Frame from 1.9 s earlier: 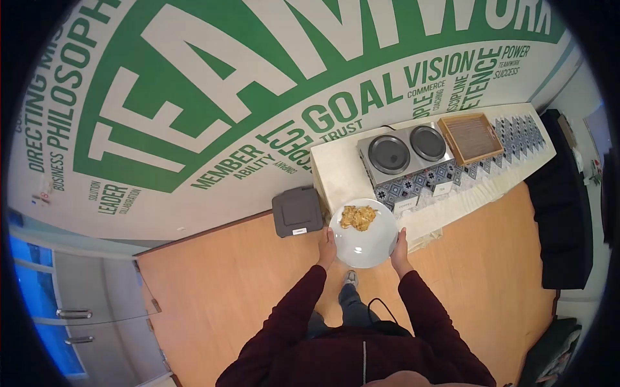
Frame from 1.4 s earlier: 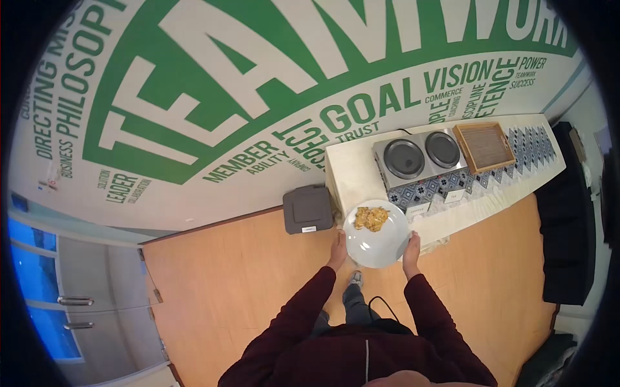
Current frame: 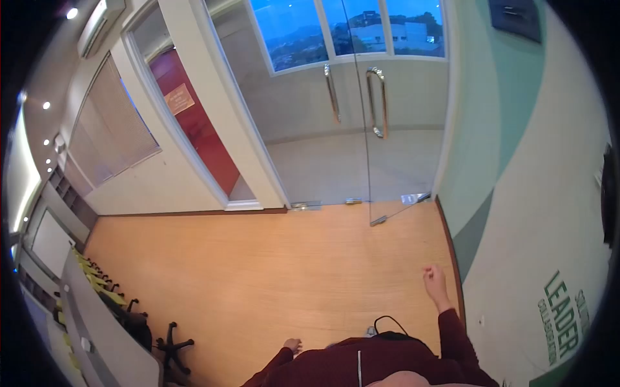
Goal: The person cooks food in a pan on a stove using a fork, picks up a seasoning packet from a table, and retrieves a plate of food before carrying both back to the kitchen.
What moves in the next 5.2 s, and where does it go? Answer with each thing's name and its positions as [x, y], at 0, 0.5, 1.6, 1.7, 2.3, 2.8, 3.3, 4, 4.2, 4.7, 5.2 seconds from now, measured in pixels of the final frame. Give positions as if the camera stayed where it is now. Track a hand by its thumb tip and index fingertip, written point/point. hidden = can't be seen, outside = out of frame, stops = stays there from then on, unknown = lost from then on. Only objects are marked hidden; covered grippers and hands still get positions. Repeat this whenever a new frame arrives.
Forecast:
glass door with chrome handle: [402, 97] [402, 97] [407, 109] [410, 110] [464, 141] [476, 152] [493, 131] hidden hidden hidden hidden
left hand: [301, 333]/[302, 337] [302, 251]/[305, 253] [354, 73]/[371, 69] [356, 76]/[371, 71] [384, 94]/[390, 81] [394, 134]/[402, 128] [408, 119]/[409, 120] [438, 101]/[440, 103] [444, 96]/[446, 98] [479, 100]/[480, 102] [522, 115]/[524, 119]
right hand: [426, 274]/[426, 272] [384, 130]/[384, 127] [375, 91]/[379, 94] [376, 91]/[380, 93] [405, 109]/[413, 111] [438, 124]/[443, 125] [436, 112]/[437, 120] [448, 134]/[447, 138] [458, 130]/[457, 132] [471, 131]/[470, 133] [526, 134]/[527, 137]

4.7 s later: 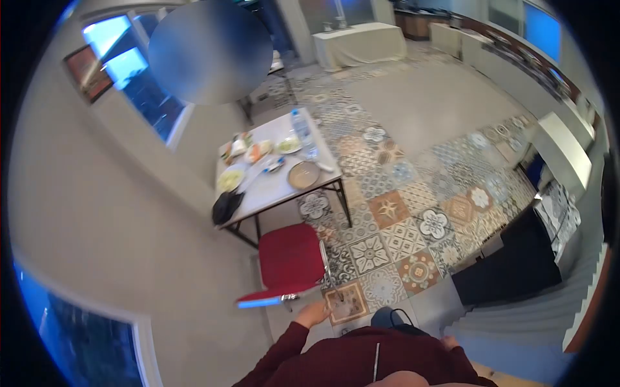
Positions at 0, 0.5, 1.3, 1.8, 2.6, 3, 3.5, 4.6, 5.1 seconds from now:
left hand: [331, 310]/[325, 303] [387, 174]/[386, 172] [400, 68]/[400, 68] [400, 54]/[398, 57] [418, 32]/[419, 33] [413, 31]/[413, 32] [412, 25]/[411, 26] [408, 17]/[408, 17] [410, 13]/[410, 14]
right hand: [439, 337]/[439, 338] [469, 195]/[469, 195] [431, 82]/[432, 83] [423, 45]/[423, 45] [427, 35]/[428, 36] [423, 26]/[423, 26] [422, 21]/[422, 21] [415, 15]/[415, 16] [417, 14]/[418, 15]

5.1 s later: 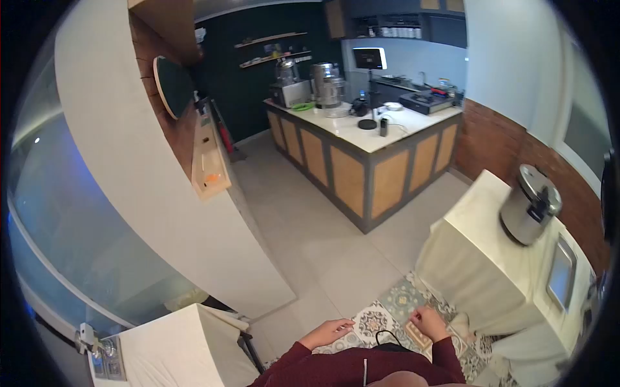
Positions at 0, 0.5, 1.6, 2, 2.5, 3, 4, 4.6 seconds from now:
left hand: [350, 330]/[352, 324] [299, 205]/[299, 206] [250, 140]/[250, 143] [248, 116]/[249, 118] [242, 112]/[242, 113] [239, 102]/[239, 102] [272, 87]/[273, 88] [300, 80]/[302, 81]
right hand: [411, 318]/[414, 317] [317, 198]/[320, 198] [262, 124]/[263, 125] [264, 115]/[265, 116] [250, 104]/[251, 105] [252, 98]/[253, 99] [275, 85]/[276, 85] [300, 81]/[301, 82]

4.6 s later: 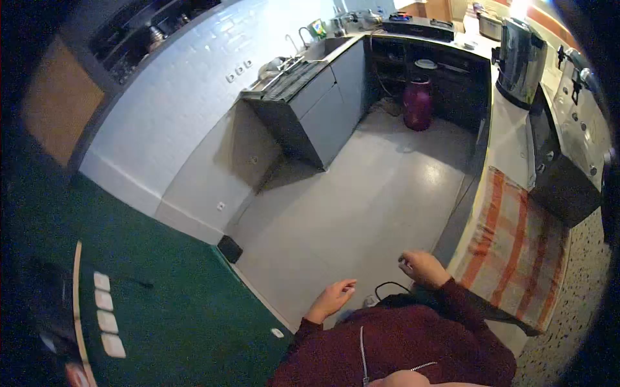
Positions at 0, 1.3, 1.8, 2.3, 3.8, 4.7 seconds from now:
metal fork: hidden hidden [463, 42] [463, 42] [447, 27] [409, 20]
left hand: [352, 291]/[352, 283] [387, 71]/[389, 72] [409, 51]/[410, 52] [431, 37]/[432, 38] [387, 43]/[387, 45] [363, 37]/[364, 39]
right hand: [402, 266]/[405, 260] [425, 67]/[427, 67] [442, 51]/[444, 52] [481, 47]/[483, 47] [449, 23]/[449, 25] [408, 18]/[407, 19]

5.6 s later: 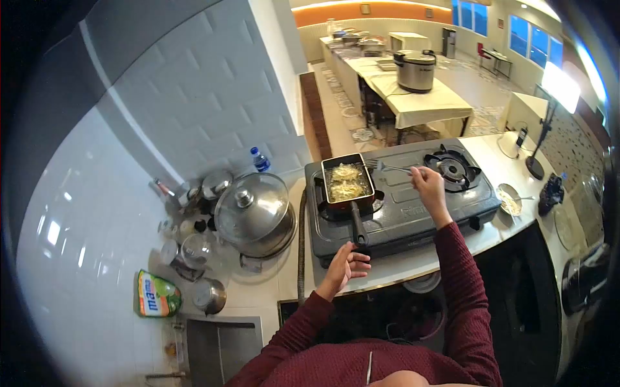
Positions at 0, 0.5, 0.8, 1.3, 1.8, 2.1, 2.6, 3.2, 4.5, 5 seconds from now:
metal fork: [391, 167] [376, 165] [370, 168] [364, 175] [364, 180] [362, 180] [359, 175] [364, 159] [358, 168] [365, 168]
left hand: [349, 243]/[358, 246] [352, 238]/[359, 244] [357, 236]/[362, 244] stops
right hand: [414, 167]/[414, 176] [385, 158]/[388, 164] [377, 159]/[376, 162] [373, 173]/[376, 174] [374, 179]/[375, 178] [371, 184]/[374, 182] [367, 177]/[369, 177] [373, 156]/[381, 159] [366, 168]/[367, 163] [378, 167]/[380, 163]

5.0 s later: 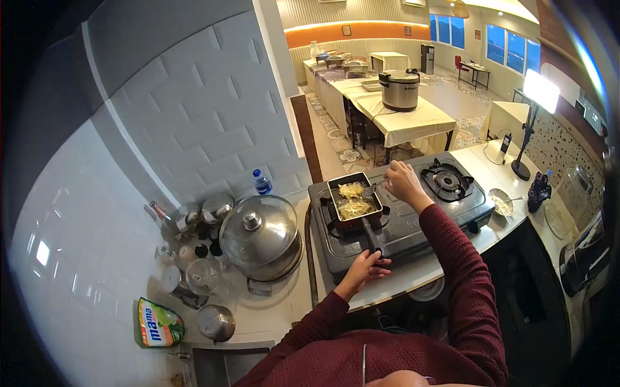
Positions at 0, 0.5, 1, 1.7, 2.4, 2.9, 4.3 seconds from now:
metal fork: [374, 185] [378, 191] [379, 201] [369, 201] [366, 210] [364, 211] [371, 201]
right hand: [388, 182]/[390, 178] [390, 187]/[391, 185] [392, 192]/[393, 192] [382, 202]/[380, 197] [380, 216]/[376, 208] [379, 217]/[374, 210] [383, 200]/[382, 199]

